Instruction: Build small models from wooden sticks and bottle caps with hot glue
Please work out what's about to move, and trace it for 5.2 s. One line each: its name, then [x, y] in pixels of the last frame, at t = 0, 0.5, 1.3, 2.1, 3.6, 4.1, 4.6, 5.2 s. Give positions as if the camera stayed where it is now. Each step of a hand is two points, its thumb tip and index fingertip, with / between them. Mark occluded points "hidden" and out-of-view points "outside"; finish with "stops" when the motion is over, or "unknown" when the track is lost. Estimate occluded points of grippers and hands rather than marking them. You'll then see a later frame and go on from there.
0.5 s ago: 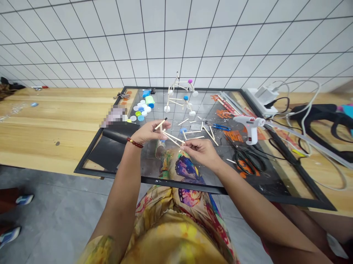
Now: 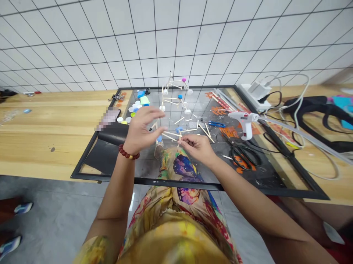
wooden stick frame with blue bottle cap: [167, 135] [175, 138] [174, 141] [174, 142] [159, 122] [161, 115] [161, 115] [156, 113]
white hot glue gun: [244, 121] [244, 121] [244, 121] [244, 121] [244, 121] hidden hidden [216, 129]
left hand: [167, 125]/[165, 115] [176, 135]/[175, 137] [175, 136]/[172, 141] [176, 137]/[178, 140] [169, 115]/[166, 119] [171, 111]/[170, 117] [170, 112]/[171, 116] [164, 114]/[164, 117]
right hand: [179, 142]/[179, 144] [179, 142]/[177, 143] [177, 144]/[176, 145] [178, 142]/[177, 143] [215, 127]/[213, 126] unknown

